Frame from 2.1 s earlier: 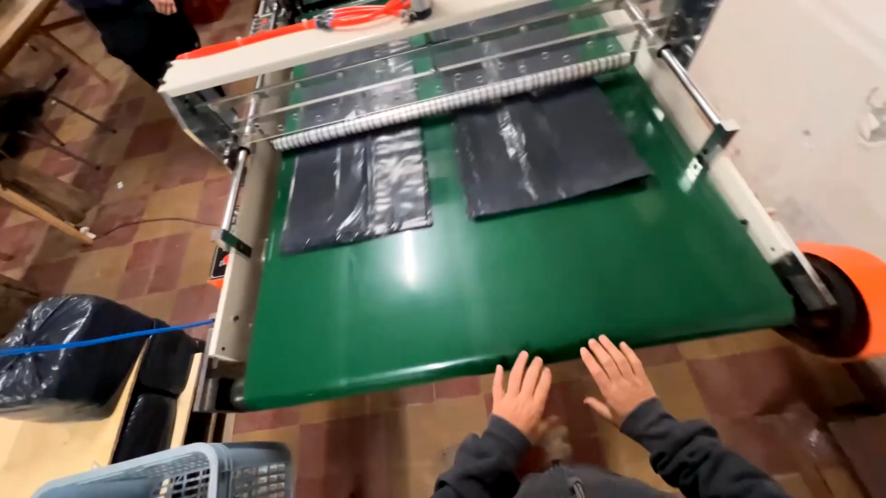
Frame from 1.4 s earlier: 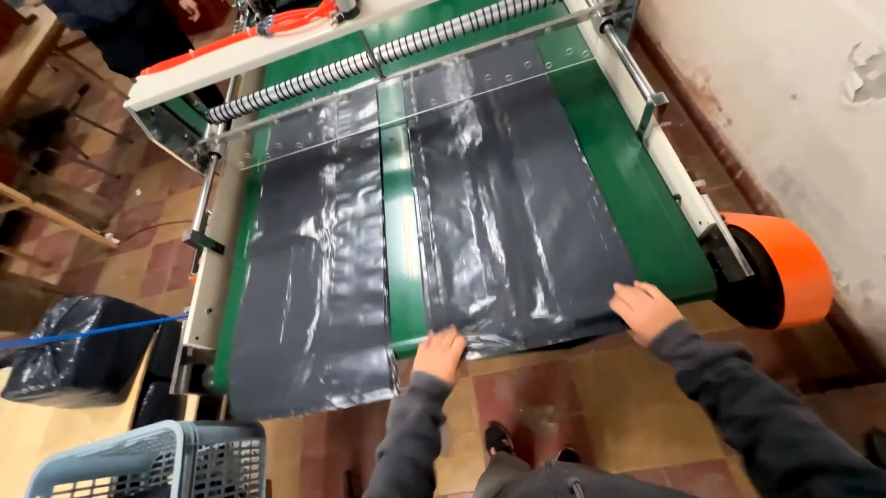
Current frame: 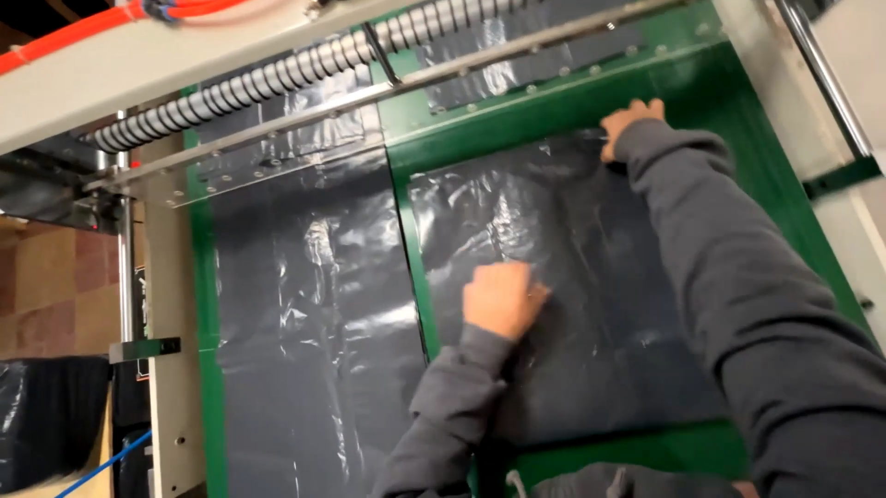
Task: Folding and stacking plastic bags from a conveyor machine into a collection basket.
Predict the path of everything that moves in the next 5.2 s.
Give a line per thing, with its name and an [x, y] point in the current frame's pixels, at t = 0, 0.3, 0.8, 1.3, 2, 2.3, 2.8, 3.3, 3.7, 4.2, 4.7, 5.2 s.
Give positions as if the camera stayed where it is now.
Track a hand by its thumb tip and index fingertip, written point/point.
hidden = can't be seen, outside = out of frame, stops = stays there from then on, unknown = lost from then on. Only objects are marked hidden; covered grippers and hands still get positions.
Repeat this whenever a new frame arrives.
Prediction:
black plastic bag bundle: [568, 290] [587, 352] [588, 373] [567, 383] [629, 400] [645, 398] stops
black plastic bag bundle: [312, 332] [312, 332] [312, 332] [312, 332] [312, 332] [335, 363] [393, 400] [370, 386] [408, 324] [415, 328] [394, 387] [377, 382]
left hand: [528, 287]/[511, 269] [424, 284]/[461, 276] [508, 347]/[498, 325] [502, 484]/[488, 448] [529, 433]/[506, 406] outside outside outside [260, 364]/[245, 358] [282, 364]/[270, 361] [239, 392]/[230, 381] [272, 427]/[246, 400]
right hand: [603, 161]/[613, 135] [634, 279]/[636, 258] [587, 420]/[586, 354] [587, 395]/[594, 341] [704, 436]/[705, 430] outside outside outside/[434, 456] [383, 213]/[388, 202] [387, 181]/[398, 169] [395, 416]/[400, 382] [243, 471]/[243, 425]

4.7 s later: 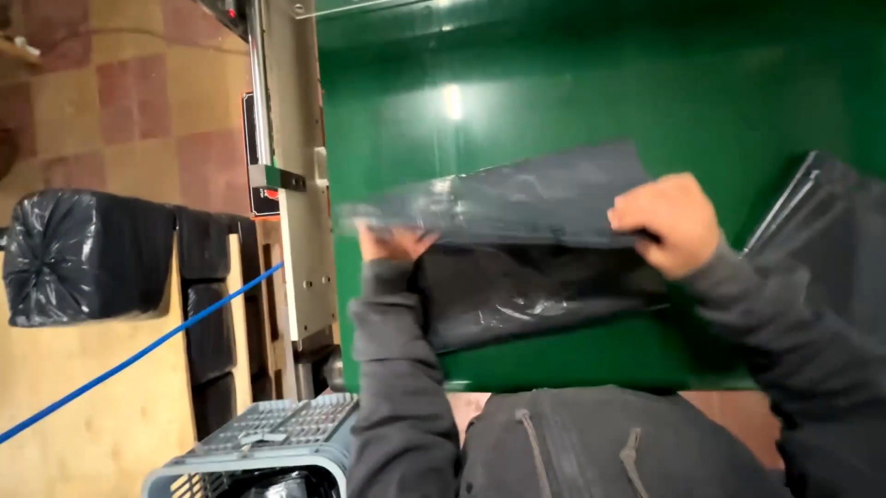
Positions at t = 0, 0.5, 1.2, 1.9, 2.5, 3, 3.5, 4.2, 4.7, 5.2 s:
black plastic bag bundle: [828, 235] [828, 235] [828, 235] [828, 235] [726, 276] [762, 259] [561, 404] outside hidden hidden
black plastic bag bundle: [519, 242] [513, 247] [497, 291] [500, 260] [763, 216] [776, 245] [532, 409] outside outside hidden
left hand: [409, 212]/[397, 203] [480, 232]/[470, 196] [478, 388]/[469, 376] [466, 274]/[441, 268] [728, 197]/[688, 200] [746, 230]/[719, 212] outside outside outside [545, 431]/[542, 439]
right hand: [610, 228]/[611, 199] [487, 254]/[486, 212] [494, 393]/[476, 358] [538, 296]/[538, 294] [840, 239]/[876, 237] [818, 259]/[881, 184] [590, 343]/[573, 327] outside outside outside/[847, 463]

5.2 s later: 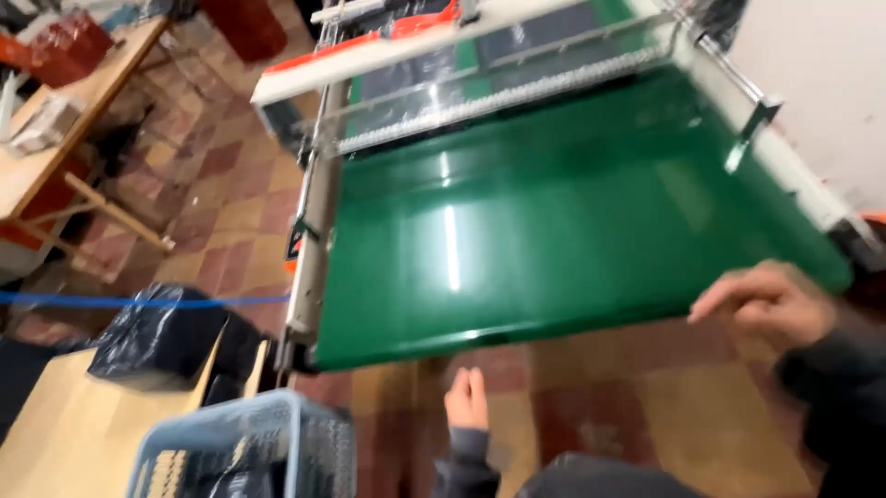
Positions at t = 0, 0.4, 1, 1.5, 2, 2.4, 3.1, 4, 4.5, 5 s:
black plastic bag bundle: [413, 94] [413, 94] [413, 94] [401, 283] [415, 237] [433, 210] [450, 255] [430, 275] [442, 272] [441, 309]
black plastic bag bundle: [540, 48] [540, 48] [540, 48] [630, 270] [630, 209] stops
left hand: [473, 379]/[474, 394] [501, 407]/[497, 401] [406, 366]/[429, 367] [389, 425]/[402, 427] [363, 179]/[363, 184] [366, 261]/[346, 268] [376, 278]/[361, 285] [348, 259]/[374, 260] [415, 323]/[394, 308] [417, 308]/[425, 329]
right hand: [717, 322]/[685, 309] [629, 393]/[615, 391] [635, 345]/[621, 348] [723, 392]/[720, 381] [536, 250]/[522, 243] [515, 255]/[519, 254] [527, 240]/[542, 228] [469, 225]/[461, 219] [529, 298]/[513, 283] [475, 360]/[464, 350]

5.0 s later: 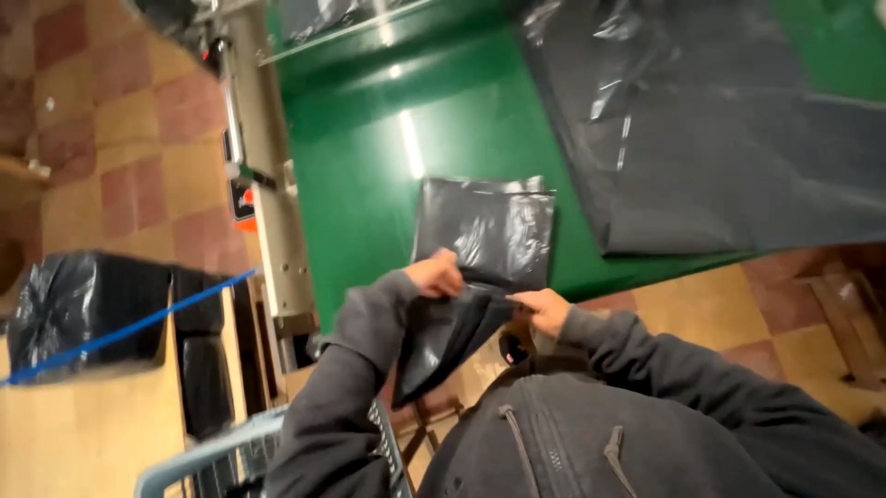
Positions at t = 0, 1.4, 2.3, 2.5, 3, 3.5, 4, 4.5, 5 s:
black plastic bag bundle: [478, 263] [463, 234] stops
black plastic bag bundle: [692, 125] outside [646, 88] [641, 80] [650, 56] [648, 65] [651, 73] [637, 97] [689, 90]
left hand: [442, 260]/[453, 283] [714, 198]/[715, 184] [343, 192]/[334, 205] [308, 215]/[274, 235] [303, 208]/[278, 209] [301, 199]/[277, 200] [303, 194]/[284, 203] [353, 137]/[340, 132] [531, 88]/[561, 86]
right hand: [514, 308]/[500, 298] outside outside outside outside outside outside outside outside

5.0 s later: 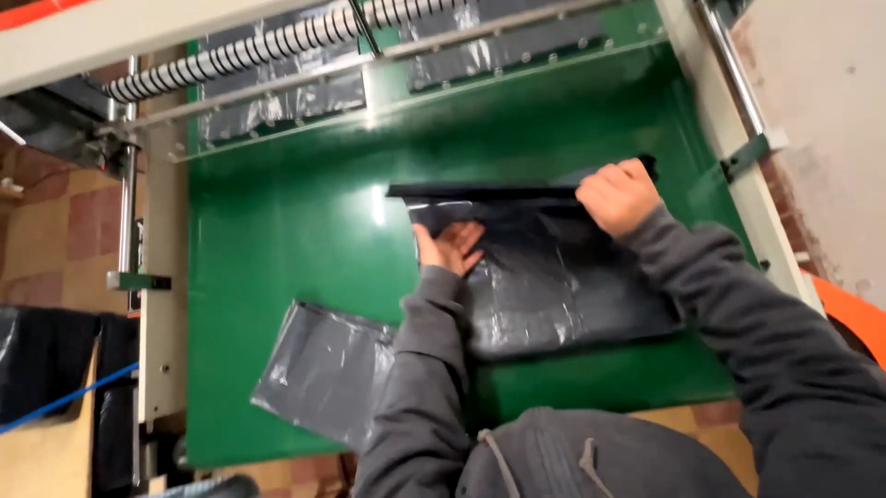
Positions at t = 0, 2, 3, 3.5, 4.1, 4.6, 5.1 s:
black plastic bag bundle: [330, 373] [330, 373] [330, 373] [330, 373] [330, 373] [403, 382] outside
black plastic bag bundle: [554, 263] [617, 298] [659, 313] [559, 346] [405, 362] [379, 372] outside
left hand: [418, 226]/[456, 222] [582, 327]/[576, 339] [597, 278]/[570, 272] [481, 384]/[465, 365] [373, 339]/[348, 332] [363, 330]/[351, 323] outside
right hand: [575, 197]/[581, 197] [588, 342]/[567, 351] [708, 385]/[708, 366] [627, 356]/[621, 340] [456, 391]/[466, 362] [390, 449]/[367, 407] outside

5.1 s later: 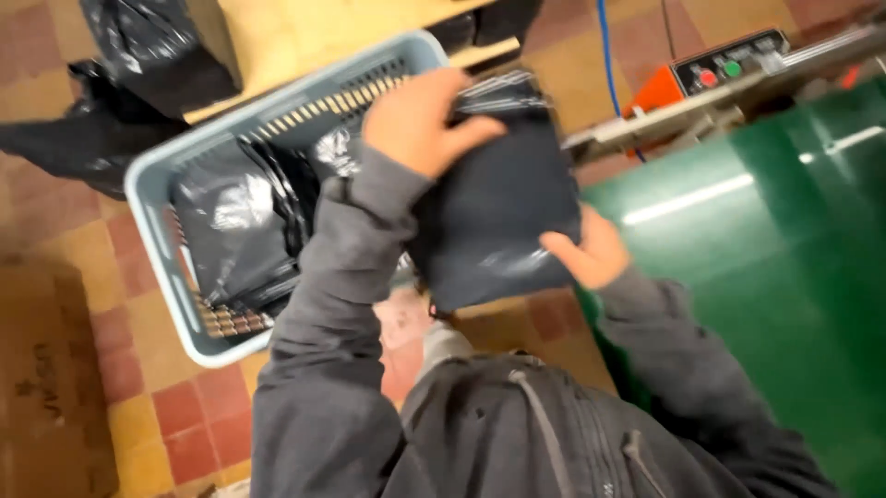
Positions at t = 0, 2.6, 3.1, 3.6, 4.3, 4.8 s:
left hand: [496, 128]/[468, 86] [742, 93]/[711, 81] [811, 373]/[854, 344] [651, 378]/[691, 418] [588, 430]/[616, 452] [585, 421]/[607, 423]

